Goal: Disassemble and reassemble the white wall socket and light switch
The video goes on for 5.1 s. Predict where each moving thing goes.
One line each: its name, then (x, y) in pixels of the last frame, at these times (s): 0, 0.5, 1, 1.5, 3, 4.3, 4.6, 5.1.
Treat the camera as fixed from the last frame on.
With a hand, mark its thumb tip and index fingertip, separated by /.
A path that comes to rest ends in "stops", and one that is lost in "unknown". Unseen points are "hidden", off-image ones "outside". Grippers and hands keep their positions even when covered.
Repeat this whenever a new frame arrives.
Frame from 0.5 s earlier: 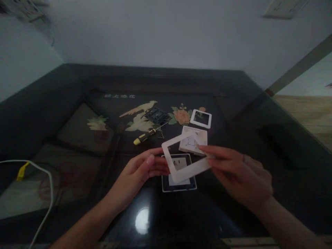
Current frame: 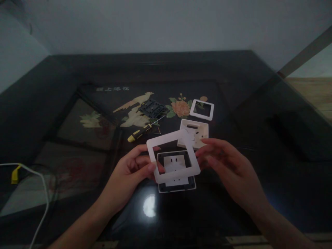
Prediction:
white socket cover frame: (173, 156) (175, 168) (168, 185) (177, 163) (176, 171) stops
left hand: (159, 162)/(158, 151) (158, 165)/(163, 151) (157, 165)/(166, 155) (171, 189)/(163, 141) (167, 195)/(170, 151) (166, 194)/(170, 153) stops
right hand: (205, 157)/(202, 143) (197, 168)/(195, 146) (184, 191)/(173, 166) (188, 172)/(184, 154) (189, 188)/(178, 158) (190, 188)/(181, 154) stops

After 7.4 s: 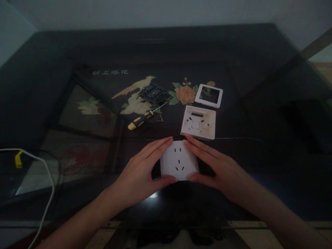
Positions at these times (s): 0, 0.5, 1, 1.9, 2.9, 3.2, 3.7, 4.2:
white socket cover frame: (179, 160) (179, 161) (179, 161) (180, 159) (180, 164) (179, 161) (187, 175) (235, 168)
white wall socket with box: (179, 161) (179, 161) (179, 161) (179, 159) (178, 163) (178, 160) (186, 174) (231, 167)
left hand: (172, 176)/(173, 141) (164, 154)/(171, 140) (165, 150)/(170, 139) (177, 151)/(176, 134) (178, 166)/(176, 140) (178, 169)/(177, 139) (178, 171)/(181, 151) (173, 171)/(184, 162)
right hand: (191, 173)/(182, 143) (190, 173)/(184, 143) (194, 166)/(188, 141) (175, 171)/(175, 140) (178, 179)/(176, 139) (175, 181)/(175, 139) (185, 198)/(181, 148) (226, 184)/(232, 144)

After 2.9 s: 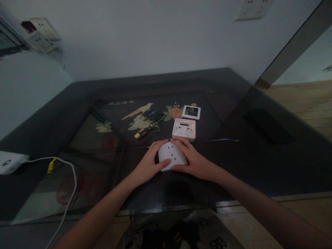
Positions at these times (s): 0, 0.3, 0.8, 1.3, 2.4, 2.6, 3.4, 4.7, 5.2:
white socket cover frame: (172, 156) (172, 154) (178, 164) (210, 155) (216, 113) stops
white wall socket with box: (171, 156) (171, 155) (177, 165) (208, 156) (214, 115) stops
white open switch back box: (184, 129) (184, 129) (184, 129) (184, 129) (184, 129) (184, 129) (183, 130) (178, 159) (176, 156)
white switch cover frame: (191, 112) (191, 112) (191, 112) (191, 112) (191, 112) (191, 112) (191, 112) (180, 123) (179, 121)
left hand: (171, 158)/(169, 141) (171, 160)/(169, 140) (170, 161)/(172, 148) (168, 163)/(175, 154) (167, 165)/(176, 159) (170, 157)/(180, 149) (182, 140)/(182, 120) (176, 187)/(174, 145) (165, 152)/(171, 147)
right hand: (171, 168)/(169, 140) (170, 172)/(168, 141) (179, 187)/(173, 148) (209, 170)/(206, 139) (215, 123)/(214, 107) (215, 113)/(213, 105) unknown

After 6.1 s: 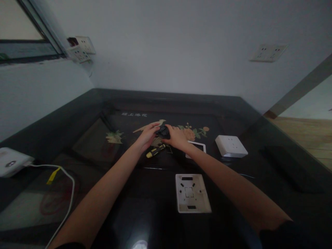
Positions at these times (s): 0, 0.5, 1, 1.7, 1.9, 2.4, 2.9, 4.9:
dark light switch module: (164, 131) (186, 136) (202, 170) (198, 180) (194, 182) (169, 157) (171, 161) (175, 168)
yellow and black screwdriver: (157, 150) (157, 150) (157, 150) (157, 150) (157, 150) hidden hidden (230, 168)
white switch rocker cap: hidden (190, 140) (209, 172) (205, 181) (201, 184) (173, 158) (175, 162) (178, 168)
white switch rocker cap: hidden (183, 137) (196, 168) (191, 177) (186, 178) (162, 156) (163, 159) (167, 164)
right hand: (162, 134)/(164, 128) (190, 133)/(181, 131) (214, 167)/(203, 162) (206, 177)/(200, 168) (201, 183)/(197, 170) (167, 146)/(166, 141) (156, 144)/(155, 138) (237, 166)/(249, 165)

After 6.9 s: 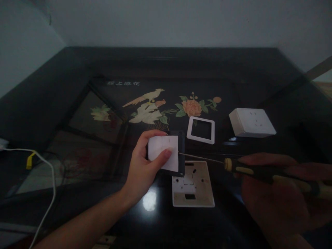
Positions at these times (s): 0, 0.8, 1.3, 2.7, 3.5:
dark light switch module: (167, 153) (166, 149) (181, 166) (168, 144) (176, 157)
yellow and black screwdriver: (262, 173) (274, 152) (212, 181) (201, 129) (189, 153)
white switch rocker cap: (171, 153) (170, 149) (189, 165) (191, 128) (183, 132)
white switch rocker cap: (155, 150) (157, 146) (172, 162) (160, 143) (167, 156)
left hand: (171, 147)/(163, 137) (171, 143)/(164, 135) (185, 166)/(184, 148) (167, 140)/(162, 125) (174, 149)/(177, 141)
right hand: (258, 176)/(291, 174) (284, 142)/(286, 128) (190, 186)/(192, 161) (199, 137)/(191, 121) (205, 160)/(189, 144)

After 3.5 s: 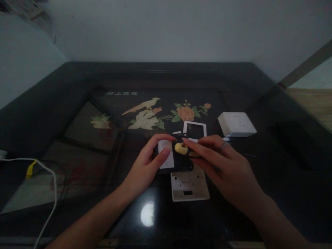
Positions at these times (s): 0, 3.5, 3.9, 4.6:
dark light switch module: (174, 154) (219, 150) stops
yellow and black screwdriver: (184, 149) (157, 142) (163, 141) (134, 131)
white switch rocker cap: (165, 154) (213, 152) stops
left hand: (171, 147)/(173, 141) (158, 143)/(137, 136) (162, 140)/(148, 133) (147, 129)/(137, 127)
right hand: (197, 155)/(184, 142) (211, 148)/(220, 138) (211, 149)/(217, 141) (211, 147)/(217, 139)

